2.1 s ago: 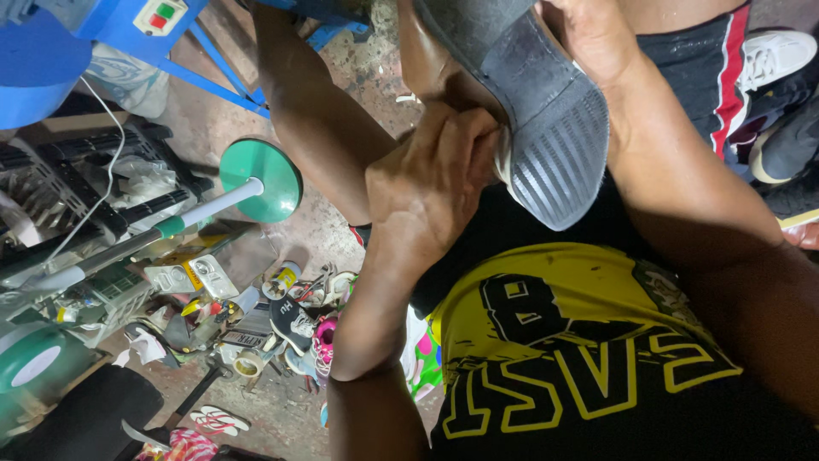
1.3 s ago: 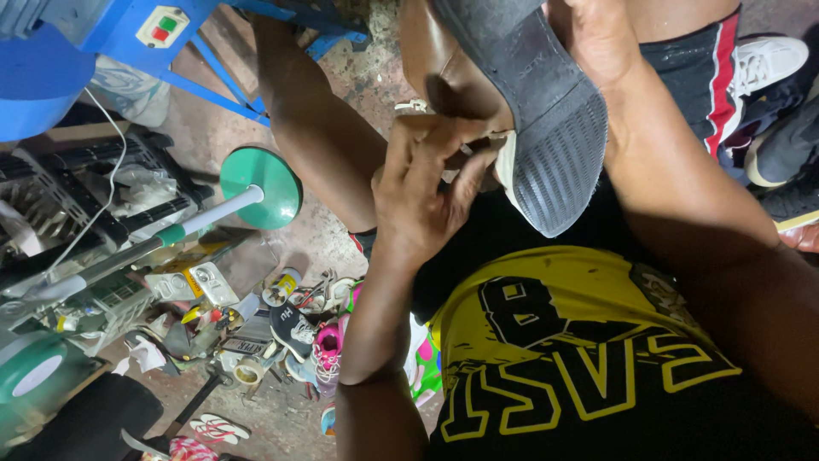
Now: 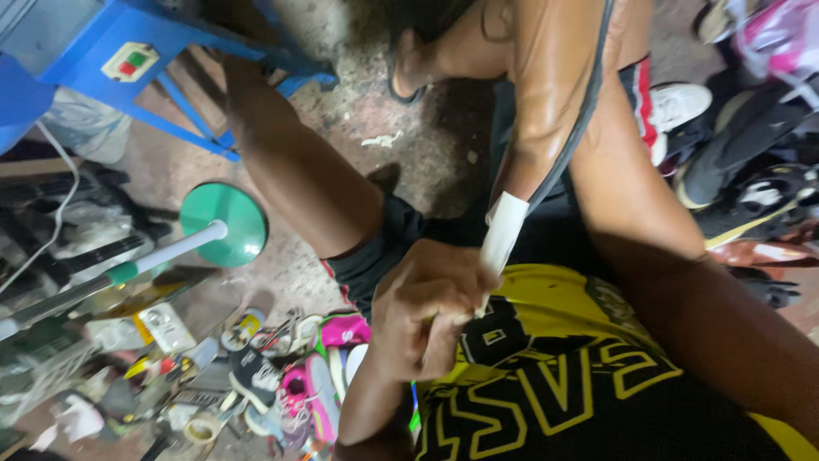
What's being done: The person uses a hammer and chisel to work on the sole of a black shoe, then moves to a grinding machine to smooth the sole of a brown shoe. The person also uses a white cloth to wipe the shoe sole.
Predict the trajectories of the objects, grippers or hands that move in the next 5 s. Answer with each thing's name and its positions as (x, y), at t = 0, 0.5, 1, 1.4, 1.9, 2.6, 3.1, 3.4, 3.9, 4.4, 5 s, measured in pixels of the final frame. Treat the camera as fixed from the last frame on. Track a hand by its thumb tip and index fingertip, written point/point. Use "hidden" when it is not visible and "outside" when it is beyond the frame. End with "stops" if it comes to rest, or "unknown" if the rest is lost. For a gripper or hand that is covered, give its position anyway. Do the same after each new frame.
brown leather dress shoe: (561, 77) (595, 76) (625, 24) (589, 14) (426, 59) (401, 142) (432, 107) (477, 63) (495, 78) (550, 32) outside
strip of white masking tape: (502, 237) (488, 238) (572, 192) (561, 179) (387, 206) (391, 228) (419, 207) (380, 183) (290, 161) (402, 180) (442, 151)
left hand: (466, 302)/(460, 294) (455, 249)/(443, 199) (557, 215)/(547, 218) (545, 205)/(520, 216) (399, 193)/(387, 226) (394, 221)/(387, 213) (414, 226)/(405, 219) (338, 208)/(334, 230) (192, 168)/(196, 201) (366, 159)/(375, 154) (417, 163)/(432, 155)
right hand: outside outside outside outside outside/(397, 35) (420, 99)/(404, 151) (465, 92)/(395, 102) (531, 49)/(442, 60) (566, 34)/(434, 58) outside/(452, 36) outside

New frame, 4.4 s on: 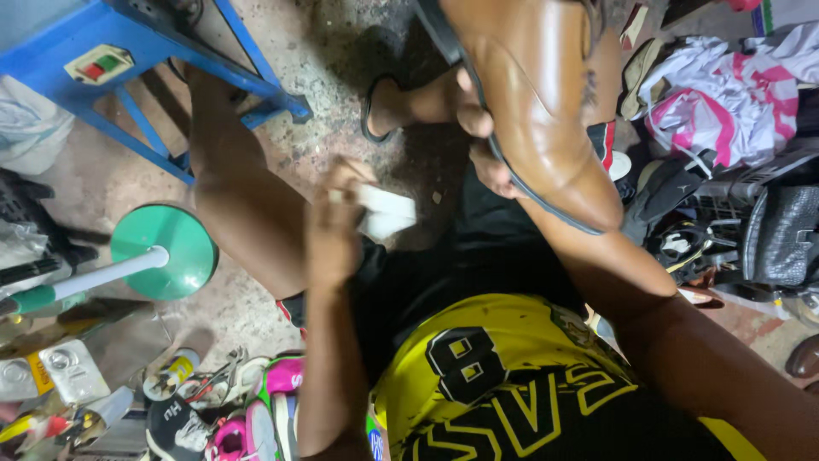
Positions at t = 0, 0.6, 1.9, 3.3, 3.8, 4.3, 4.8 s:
brown leather dress shoe: (537, 90) (562, 14) outside (417, 54) (483, 181) (435, 166) (454, 148)
strip of white masking tape: (386, 209) (429, 184) (371, 199) hidden hidden (450, 259) (492, 228)
left hand: (353, 186)/(361, 182) (406, 192)/(419, 187) (416, 141)/(369, 116) (523, 225)/(511, 238) (486, 250)/(521, 126) (461, 186)/(428, 113) (502, 173)/(417, 89)
right hand: (568, 53)/(459, 82) outside outside (487, 14)/(325, 26) (471, 65)/(423, 107) (471, 65)/(434, 102) (489, 108)/(462, 61)

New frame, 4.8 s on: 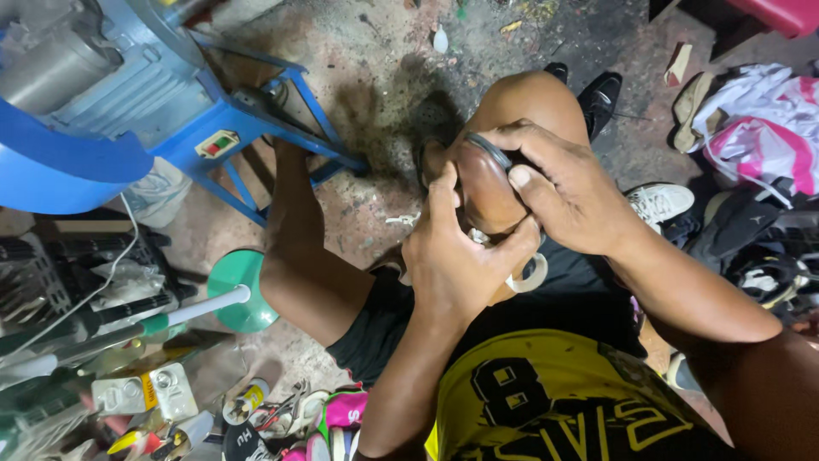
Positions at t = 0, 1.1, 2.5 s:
brown leather dress shoe: (489, 205) (539, 231) (519, 240)
strip of white masking tape: (527, 273) (547, 291) (406, 255)
left hand: (534, 224)/(455, 158) (549, 204)/(473, 161) (398, 223)/(388, 200)
right hand: (516, 172)/(491, 135) (564, 174)/(511, 156) (531, 212)/(485, 166)

